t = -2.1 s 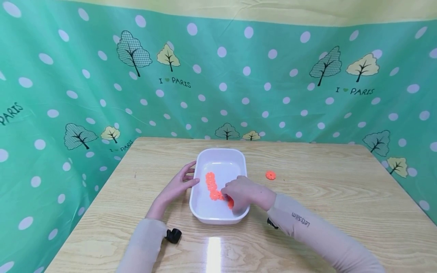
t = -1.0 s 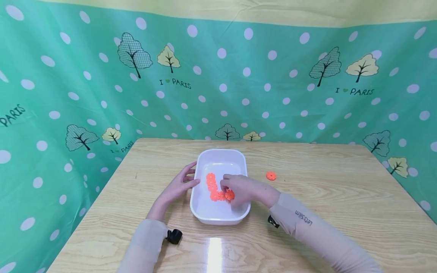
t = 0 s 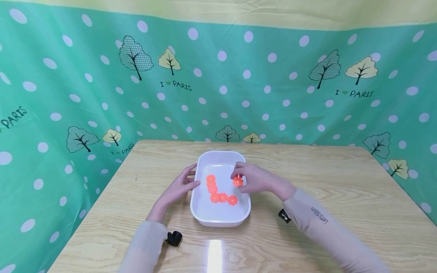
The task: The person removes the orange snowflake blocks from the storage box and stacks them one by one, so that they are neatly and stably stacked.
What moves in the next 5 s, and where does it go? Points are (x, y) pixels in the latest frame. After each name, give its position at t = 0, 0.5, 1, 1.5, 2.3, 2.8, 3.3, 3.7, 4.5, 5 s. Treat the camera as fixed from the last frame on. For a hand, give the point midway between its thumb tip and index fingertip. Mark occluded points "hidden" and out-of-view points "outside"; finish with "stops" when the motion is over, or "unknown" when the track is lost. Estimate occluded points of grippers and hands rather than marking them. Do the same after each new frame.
orange snowflake block: (238, 181) (248, 174) (263, 173) (270, 174) stops
right hand: (233, 185) (243, 178) (258, 175) (266, 177) (268, 178) (268, 179) (260, 176) (247, 173) (227, 188) (226, 200)

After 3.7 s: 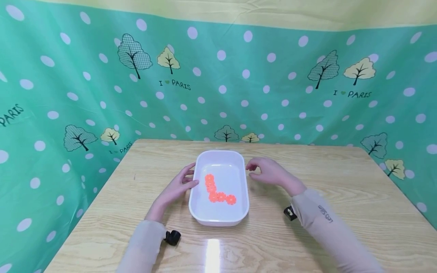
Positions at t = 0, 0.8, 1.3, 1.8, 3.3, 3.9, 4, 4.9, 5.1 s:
orange snowflake block: (231, 199) (231, 199) (231, 199) (229, 198) (228, 189) (231, 181) (233, 180) (247, 171) (252, 172)
right hand: (246, 173) (226, 188) (225, 200) (227, 202) (225, 193) (227, 185) (228, 184) (241, 176) (248, 175)

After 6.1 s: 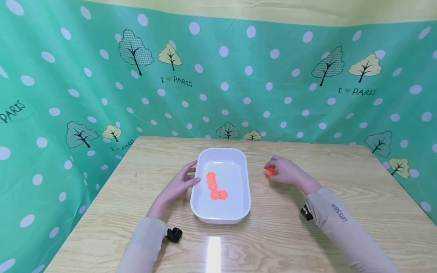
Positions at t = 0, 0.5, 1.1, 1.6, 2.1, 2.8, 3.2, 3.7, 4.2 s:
right hand: (265, 174) (268, 175) (268, 177) (266, 173) (252, 172) (230, 179) (220, 189) (220, 198) (221, 198)

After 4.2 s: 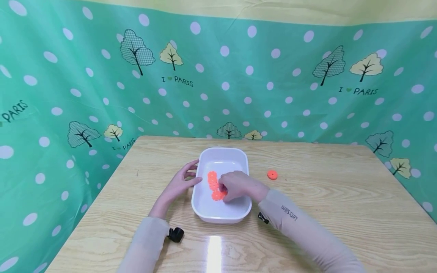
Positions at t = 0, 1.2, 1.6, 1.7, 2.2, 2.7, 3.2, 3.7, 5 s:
orange snowflake block: (223, 193) (231, 180) (237, 174) (240, 171) (252, 168) (262, 166) (270, 168) (272, 172) (273, 174)
right hand: (221, 197) (227, 184) (233, 177) (236, 176) (246, 172) (258, 169) (266, 171) stops

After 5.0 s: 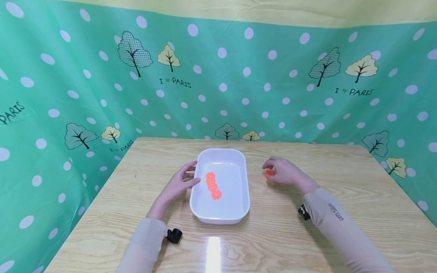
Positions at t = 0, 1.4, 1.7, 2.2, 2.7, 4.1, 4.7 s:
orange snowflake block: (216, 194) (216, 194) (216, 194) (215, 194) (216, 194) (225, 184) (235, 176)
right hand: (264, 173) (216, 190) (213, 197) (211, 198) (212, 198) (220, 188) (231, 179)

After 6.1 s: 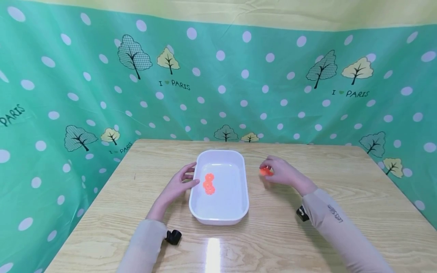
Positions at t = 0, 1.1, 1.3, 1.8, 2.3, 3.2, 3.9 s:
right hand: (261, 174) (266, 178) (265, 177) (255, 171) (237, 170) (209, 186) (205, 195)

